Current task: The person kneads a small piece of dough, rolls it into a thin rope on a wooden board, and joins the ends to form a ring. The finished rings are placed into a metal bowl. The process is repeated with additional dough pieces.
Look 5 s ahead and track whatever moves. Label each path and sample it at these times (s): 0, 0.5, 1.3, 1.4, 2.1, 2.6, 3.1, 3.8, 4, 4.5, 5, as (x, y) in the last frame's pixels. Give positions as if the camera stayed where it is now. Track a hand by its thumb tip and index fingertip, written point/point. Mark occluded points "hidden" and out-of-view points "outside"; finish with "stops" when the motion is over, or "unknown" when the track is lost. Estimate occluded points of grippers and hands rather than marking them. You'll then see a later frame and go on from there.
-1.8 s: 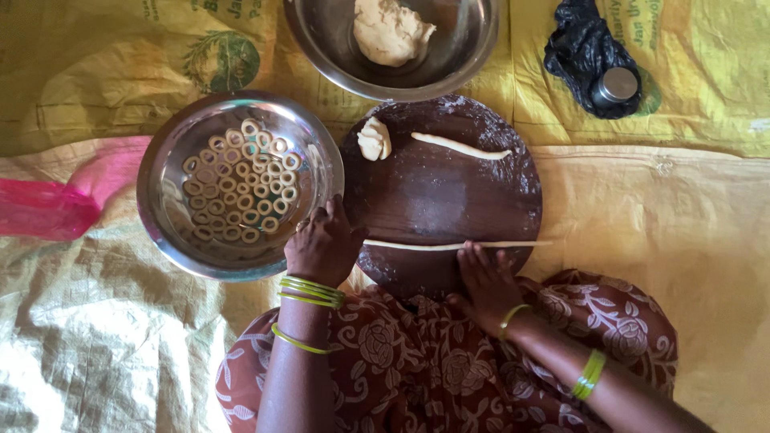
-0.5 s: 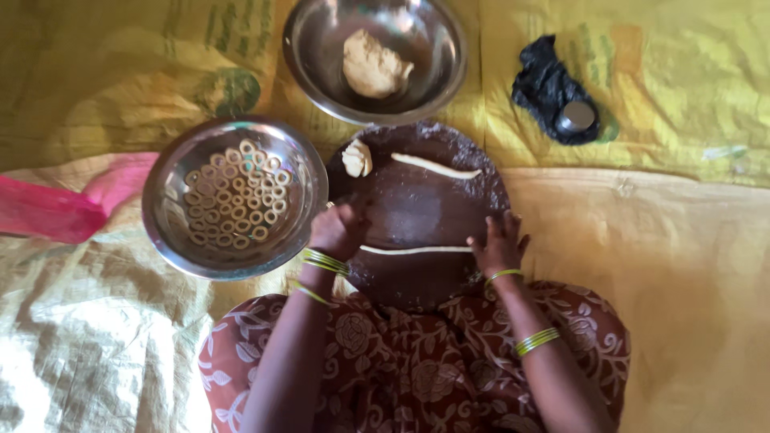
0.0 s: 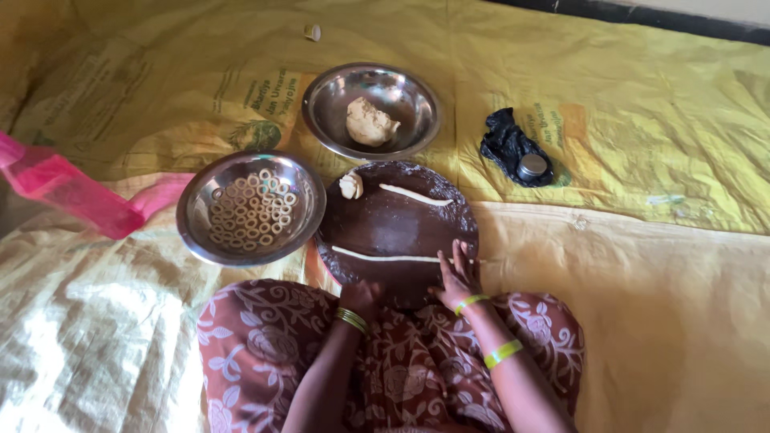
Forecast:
long thin dough rope: (403, 259) (403, 259) (403, 259) (403, 259) (403, 259) (421, 250) (385, 247) (387, 239) (387, 234) (427, 212) (421, 224)
left hand: (376, 285)/(374, 289) (402, 307)/(393, 294) (410, 330)/(407, 313) (409, 332)/(407, 315) (410, 326)/(412, 306) (413, 263)/(421, 235) (420, 248)/(425, 242) (422, 233)/(420, 224) (421, 227)/(418, 222) (407, 198)/(407, 194) (372, 229)/(367, 221)
right hand: (429, 290)/(441, 247) (417, 302)/(424, 263) (556, 234)/(577, 216) (547, 238)/(566, 218) (465, 237)/(471, 223) (434, 247)/(435, 243) (438, 253)/(438, 238) (467, 163)/(467, 162) (470, 210)/(474, 199) (444, 236)/(440, 234) (467, 235)/(475, 221)

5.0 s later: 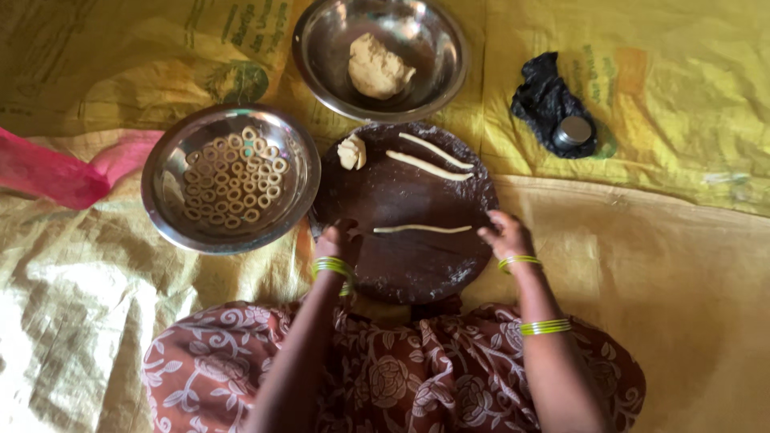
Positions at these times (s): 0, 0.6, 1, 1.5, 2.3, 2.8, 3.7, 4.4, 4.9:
long thin dough rope: (422, 227) (431, 232) (436, 241) (433, 238) (436, 225) (434, 233) (425, 215) (429, 233) (431, 237)
left hand: (362, 236)/(355, 224) (349, 280)/(326, 254) (358, 278)/(317, 248) (357, 280)/(317, 248) (356, 286)/(318, 253) (355, 286)/(315, 252) (351, 285)/(318, 247) stops
right hand: (479, 232)/(490, 212) (404, 256)/(414, 216) (405, 284)/(413, 239) (397, 277)/(411, 232) (393, 248)/(405, 208) (391, 268)/(399, 226) (423, 212)/(439, 174) (403, 283)/(397, 239) (403, 264)/(409, 221)

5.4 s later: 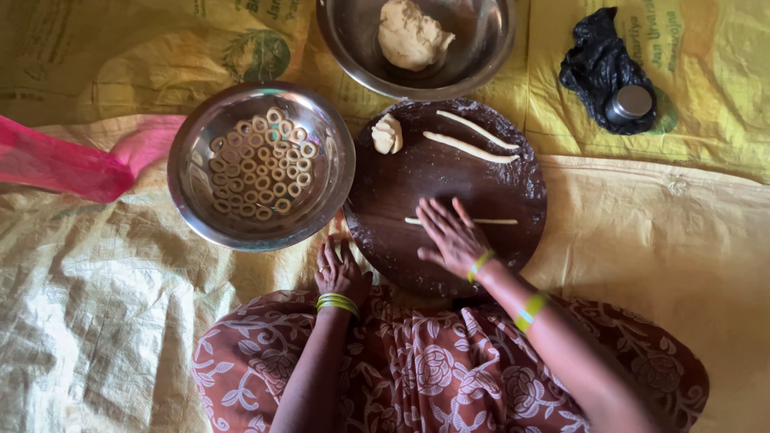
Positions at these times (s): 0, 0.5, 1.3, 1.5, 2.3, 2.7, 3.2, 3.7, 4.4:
long thin dough rope: (462, 221) (468, 240) (459, 211) (460, 236) (467, 245) (455, 227) (427, 216) (445, 208) (433, 226)
left hand: (370, 274)/(341, 237) (367, 272)/(343, 237) (366, 276)/(341, 236) (362, 276)/(342, 237) (365, 280)/(345, 241) (364, 278)/(343, 241) (360, 277)/(344, 241) stops
right hand: (416, 254)/(420, 208) (420, 284)/(410, 237) (433, 240)/(434, 193) (449, 291)/(437, 242) (447, 303)/(420, 259) (420, 257)/(406, 211) (423, 217)/(418, 176) (448, 202)/(448, 157) (442, 253)/(428, 214)

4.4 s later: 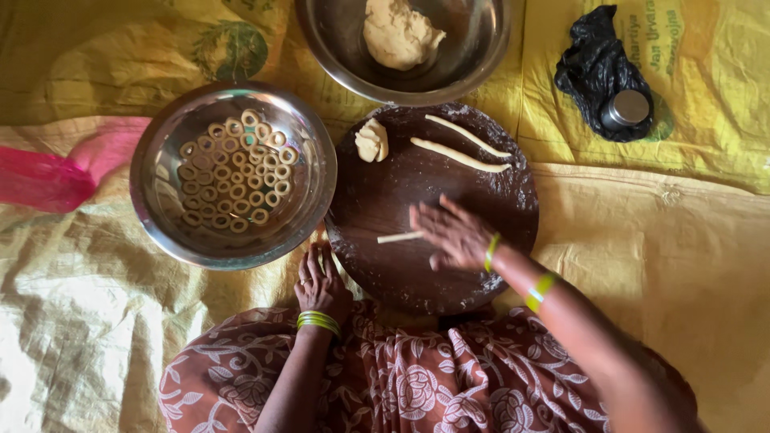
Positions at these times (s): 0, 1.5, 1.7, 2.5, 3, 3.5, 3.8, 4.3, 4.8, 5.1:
long thin dough rope: (421, 235) (436, 234) (436, 234) (437, 237) (429, 235) (409, 220) (397, 211) (418, 221) (443, 234) (443, 234)
left hand: (339, 288)/(321, 243) (345, 247)/(350, 225) (326, 293)/(319, 254) (350, 303)/(322, 263) (347, 303)/(324, 262) (346, 303)/(324, 262) (349, 303)/(325, 262) (348, 294)/(326, 260) (346, 295)/(328, 261) (339, 300)/(323, 259)
right hand: (430, 262)/(416, 220) (552, 212)/(581, 178) (508, 225)/(530, 182) (432, 251)/(422, 205) (427, 259)/(414, 212) (400, 291)/(377, 247) (400, 242)/(388, 194) (394, 258)/(376, 212) (453, 189)/(454, 137) (480, 204)/(485, 151)

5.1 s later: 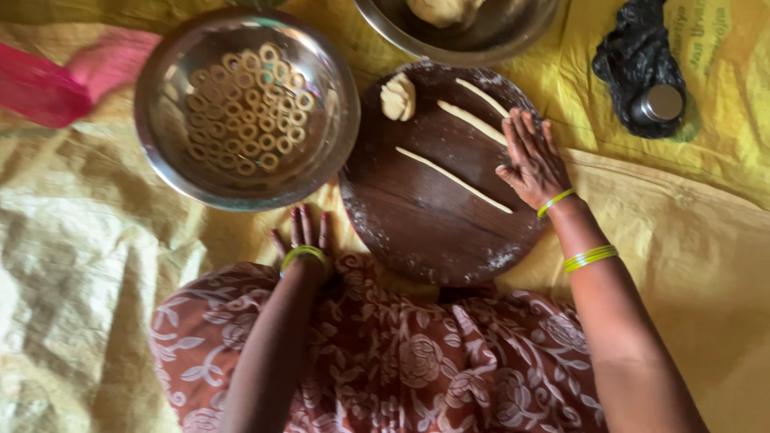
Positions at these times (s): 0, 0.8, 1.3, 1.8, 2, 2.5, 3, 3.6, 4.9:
long thin dough rope: (455, 178) (455, 178) (455, 178) (451, 208) (455, 215) (452, 207) (459, 211) (473, 194) (450, 197)
left hand: (333, 252)/(322, 209) (337, 254)/(323, 210) (332, 244)/(321, 202) (343, 244)/(329, 228) (386, 221)/(382, 213) (458, 196)/(464, 192) (462, 208)/(466, 204) (472, 200)/(473, 180) (462, 213)/(456, 200)
right hand: (494, 170)/(507, 117) (505, 215)/(512, 152) (504, 217)/(502, 214) (497, 220)/(497, 223) (499, 220)/(499, 215) (509, 225)/(504, 213) (514, 207)/(512, 202) (514, 208)/(511, 198) (477, 224)/(471, 218)

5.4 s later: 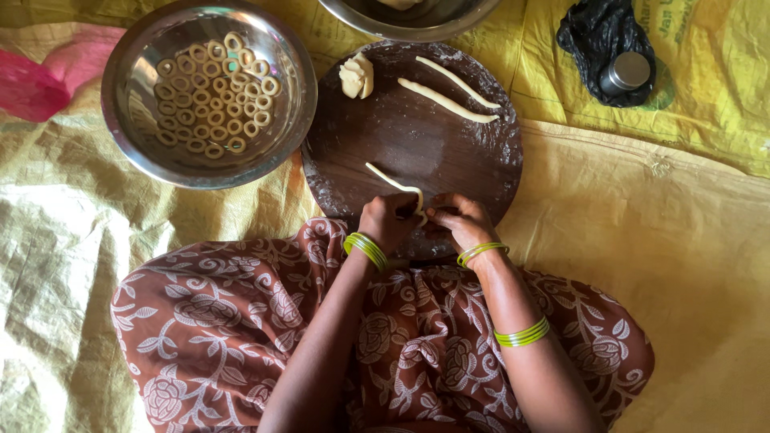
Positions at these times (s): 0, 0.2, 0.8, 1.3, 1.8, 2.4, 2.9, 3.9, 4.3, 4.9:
long thin dough rope: (403, 188) (400, 192) (413, 206) (431, 163) (425, 158) stops
small dough ring: (421, 219) (414, 225) (400, 215) (386, 206) (412, 209) (420, 218) (414, 221) (415, 219) (413, 218) (413, 211)
left hand: (419, 214)/(417, 194) (413, 222)/(416, 213) (406, 202)/(412, 176) (386, 206)/(376, 177) (409, 209)/(402, 190) (408, 214)/(412, 201) (399, 216)/(409, 191) (402, 211)/(399, 184) (405, 209)/(404, 182) (402, 209)/(395, 181)
right hand: (431, 212)/(432, 204) (440, 205)/(434, 188) (417, 212)/(416, 200) (460, 171)/(462, 147) (422, 211)/(422, 201) (431, 208)/(430, 196) (424, 219)/(425, 195) (424, 218)/(429, 194) (429, 215)/(430, 193) (424, 211)/(428, 189)

